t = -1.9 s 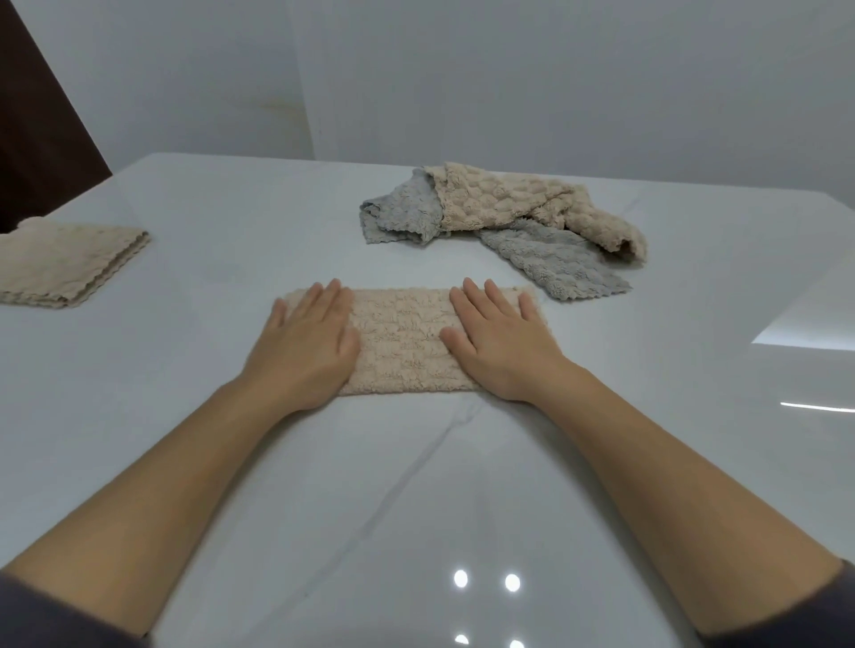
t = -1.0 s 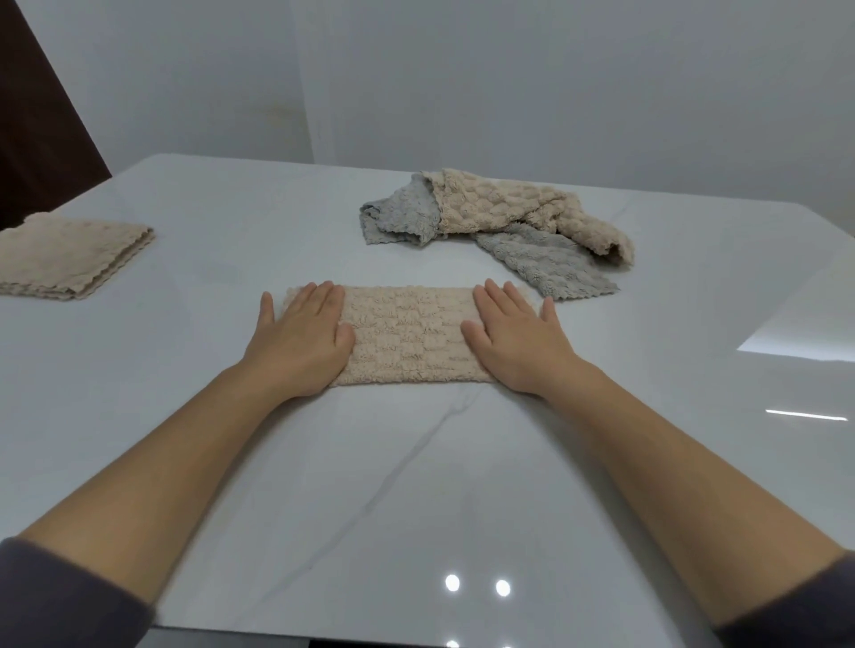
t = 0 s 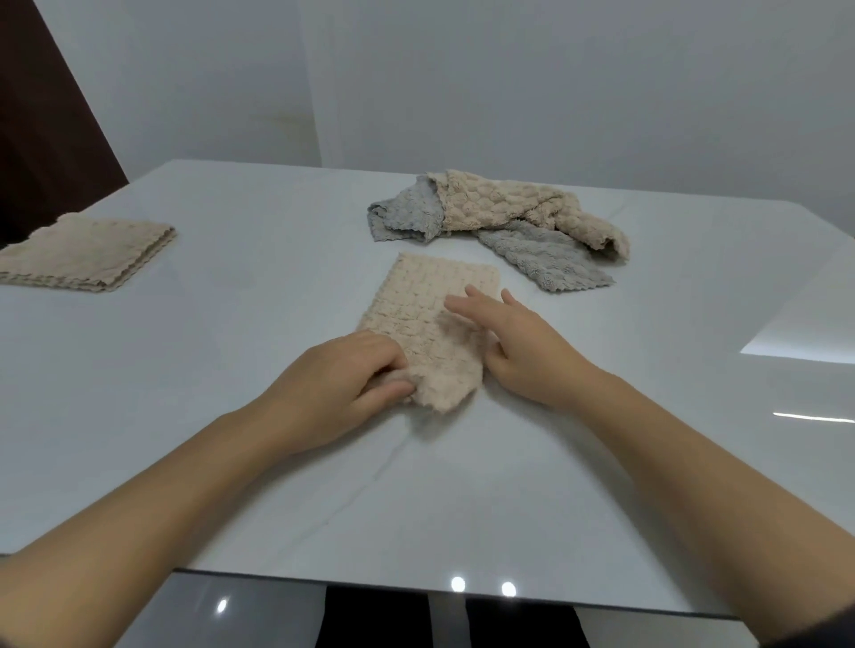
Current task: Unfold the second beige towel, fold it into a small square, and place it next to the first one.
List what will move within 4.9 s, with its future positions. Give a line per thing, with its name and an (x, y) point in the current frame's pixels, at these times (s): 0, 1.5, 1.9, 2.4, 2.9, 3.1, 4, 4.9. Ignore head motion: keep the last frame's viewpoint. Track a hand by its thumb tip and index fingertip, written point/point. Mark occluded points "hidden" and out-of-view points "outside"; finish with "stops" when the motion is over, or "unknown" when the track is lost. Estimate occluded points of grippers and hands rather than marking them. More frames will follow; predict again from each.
beige textured towel: (425, 327) (422, 308) (421, 309) (422, 322) (422, 359) (418, 344) (418, 365) (460, 332)
left hand: (411, 379)/(395, 381) (366, 287)/(358, 298) (357, 295)/(346, 284) (423, 271)/(403, 256) (433, 297)/(396, 295) (420, 292)/(401, 267) (410, 286)/(396, 291) (439, 276)/(432, 280)
right hand: (499, 345)/(449, 302) (471, 288)/(478, 298) (466, 294)/(477, 300) (457, 289)/(476, 303) (460, 319)/(457, 298) (466, 304)/(473, 283) (469, 315)/(486, 317) (481, 240)/(468, 246)

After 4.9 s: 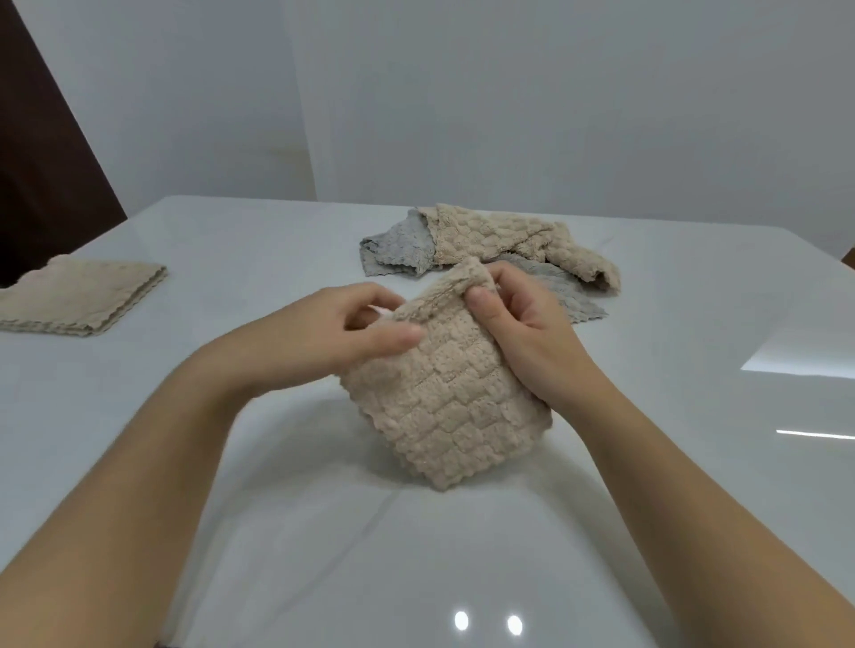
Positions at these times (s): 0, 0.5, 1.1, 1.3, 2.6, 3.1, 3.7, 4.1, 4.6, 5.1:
beige textured towel: (448, 381) (426, 411) (429, 392) (424, 364) (469, 388) (461, 409) (453, 396) (456, 399) (450, 403) (445, 404)
left hand: (424, 327)/(419, 327) (395, 295)/(390, 330) (445, 344)/(430, 322) (425, 323)/(419, 303) (404, 372)/(386, 365) (397, 420)/(381, 407) (413, 396)/(366, 377) (401, 420)/(375, 403) (401, 379)/(387, 368) (439, 388)/(416, 340)
right hand: (467, 287)/(455, 292) (440, 370)/(441, 360) (440, 320)/(429, 303) (465, 363)/(468, 344) (476, 319)/(481, 322) (444, 325)/(444, 329) (446, 321)/(463, 323) (442, 321)/(468, 325) (453, 345)/(488, 358) (460, 378)/(457, 336)

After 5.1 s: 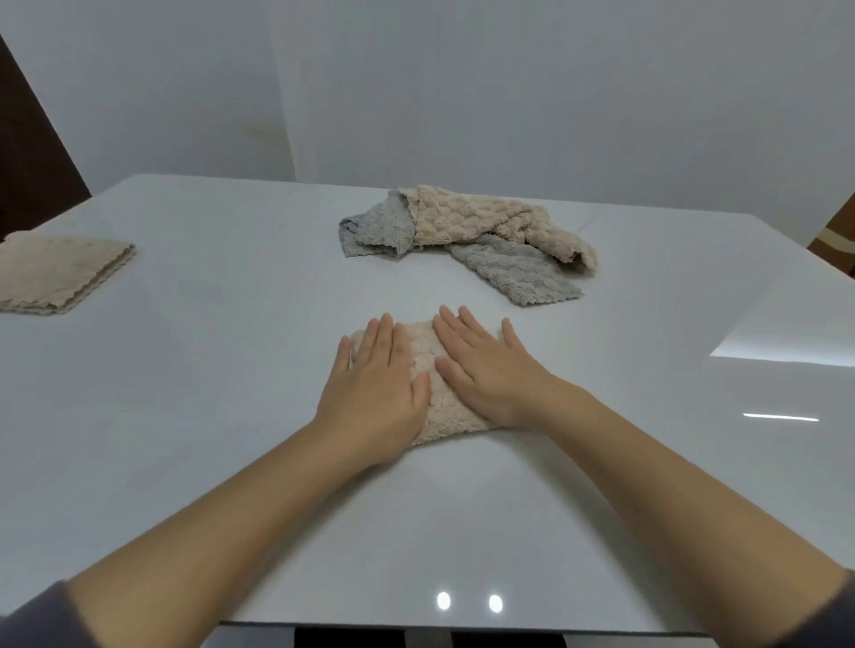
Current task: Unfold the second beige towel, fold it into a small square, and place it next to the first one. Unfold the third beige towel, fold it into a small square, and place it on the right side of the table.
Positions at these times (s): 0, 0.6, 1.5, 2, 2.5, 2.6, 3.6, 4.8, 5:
beige textured towel: (425, 381) (428, 375) (422, 365) (423, 369) (403, 356) (393, 331) (298, 201) (307, 200) (307, 200)
beige textured towel: (461, 216) (461, 216) (461, 216) (461, 216) (461, 216) (461, 216) (461, 216) (445, 226) (455, 224)
left hand: (419, 364)/(396, 318) (448, 404)/(416, 329) (423, 364)/(393, 309) (381, 338)/(375, 318) (377, 334)/(370, 341) (361, 310)/(363, 308) (279, 187)/(278, 188) (432, 211)/(425, 213) (439, 198)/(435, 203)
right hand: (440, 354)/(437, 314) (436, 346)/(435, 308) (452, 348)/(433, 311) (454, 349)/(428, 313) (442, 358)/(419, 306) (425, 335)/(436, 267) (318, 202)/(328, 188) (454, 209)/(426, 184) (458, 198)/(441, 195)

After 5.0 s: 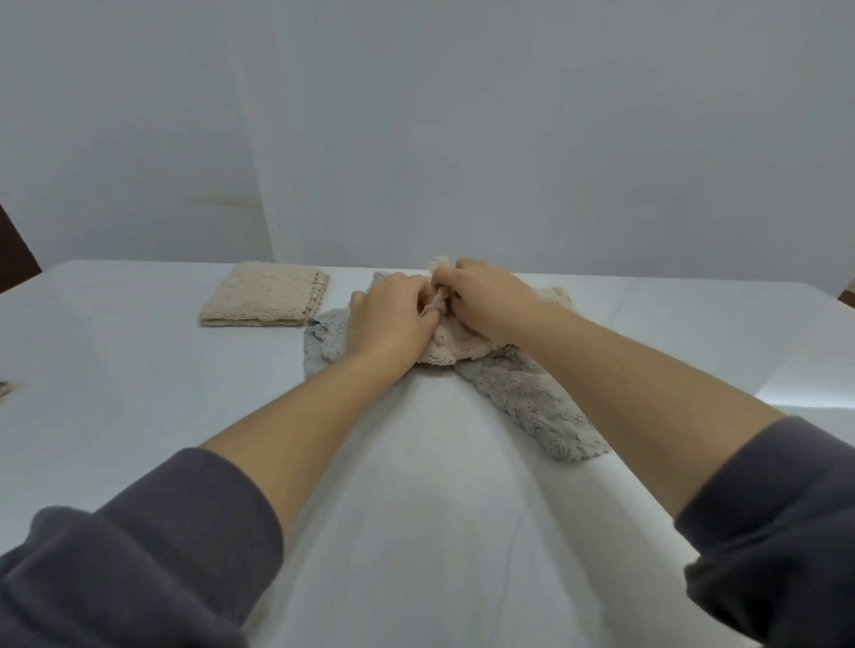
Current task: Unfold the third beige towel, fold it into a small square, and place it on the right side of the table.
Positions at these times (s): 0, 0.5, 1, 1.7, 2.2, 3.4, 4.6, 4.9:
beige textured towel: (457, 327) (484, 321) (445, 508) (442, 645) outside outside outside outside
left hand: (435, 297)/(430, 304) (438, 314)/(427, 332) (413, 584)/(368, 534) (406, 640)/(395, 516) (336, 636)/(295, 520) outside outside outside
right hand: (459, 294)/(438, 288) (502, 268)/(502, 269) (536, 478)/(554, 484) (442, 553)/(483, 498) outside/(447, 517) outside outside outside

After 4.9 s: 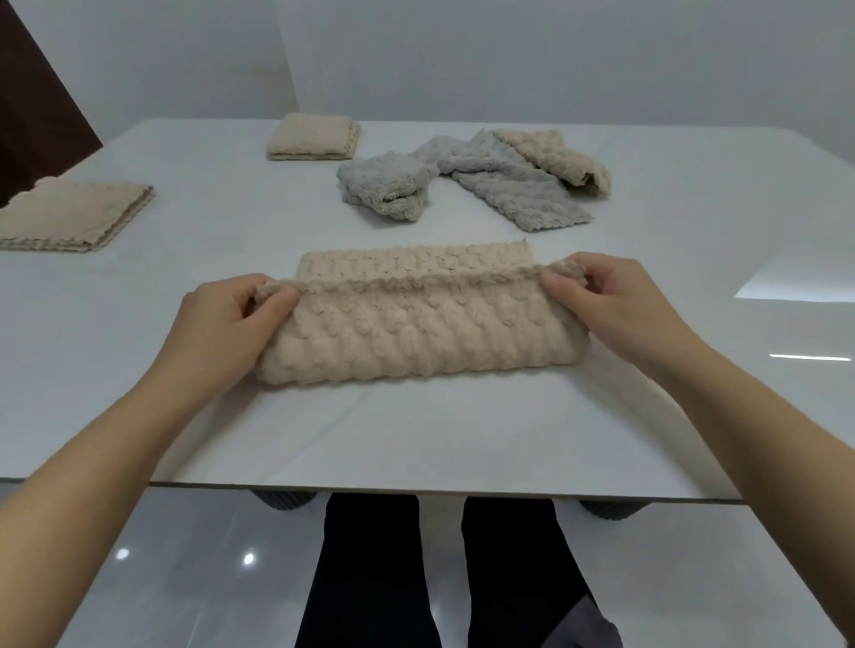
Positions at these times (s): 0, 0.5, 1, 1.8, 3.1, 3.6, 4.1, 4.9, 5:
beige textured towel: (421, 318) (417, 294) (416, 291) (410, 293) (408, 294) (401, 289) (469, 270) (473, 298) (470, 308)
left hand: (292, 289)/(287, 321) (308, 246)/(298, 256) (403, 258)/(396, 217) (347, 278)/(330, 243) (323, 255)/(304, 256) (316, 255)/(308, 261) (424, 194)/(439, 222) (427, 256)/(422, 233) (420, 273)/(415, 254)
right hand: (542, 273)/(560, 299) (510, 236)/(515, 232) (432, 262)/(432, 226) (465, 266)/(472, 235) (429, 266)/(433, 229) (405, 278)/(411, 243) (475, 207)/(454, 232) (480, 259)/(510, 221) (489, 252)/(512, 213)

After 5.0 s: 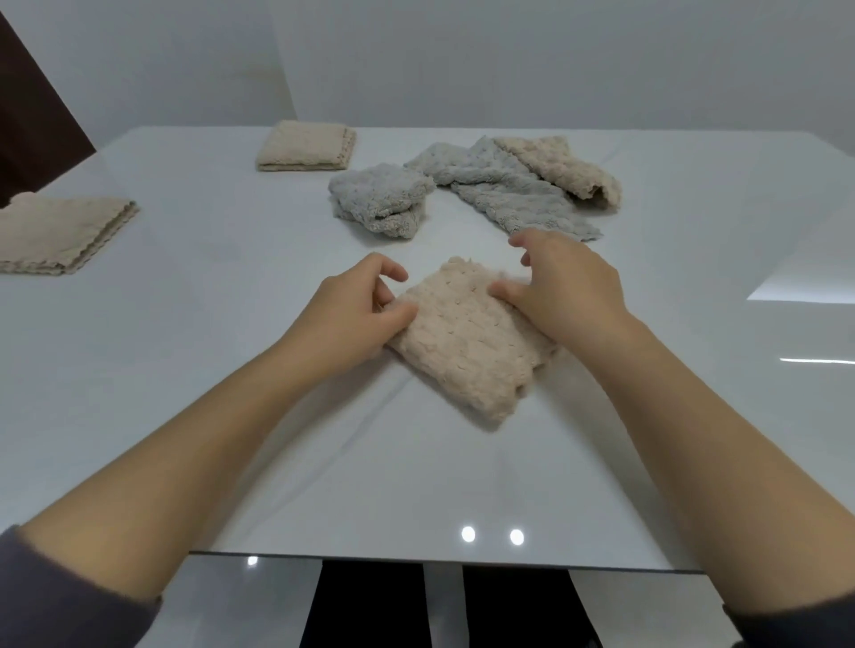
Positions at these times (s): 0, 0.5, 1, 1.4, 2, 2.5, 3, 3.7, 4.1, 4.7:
beige textured towel: (469, 338) (440, 349) (409, 333) (423, 331) (406, 331) (391, 336) (378, 351) (404, 346) (410, 349) (400, 351)
left hand: (414, 302)/(409, 280) (402, 361)/(394, 359) (356, 333)/(339, 335) (384, 281)/(383, 241) (397, 268)/(381, 278) (426, 251)/(398, 270) (391, 258)/(371, 283) (370, 252)/(359, 275) (364, 299)/(344, 302) (345, 384)/(385, 317)
right hand: (489, 276)/(515, 233) (442, 286)/(443, 270) (411, 271)/(413, 258) (457, 237)/(445, 232) (464, 289)/(463, 289) (438, 327)/(452, 319) (442, 359)/(441, 356) (453, 291)/(471, 289) (456, 286)/(454, 252) (443, 318)/(431, 294)

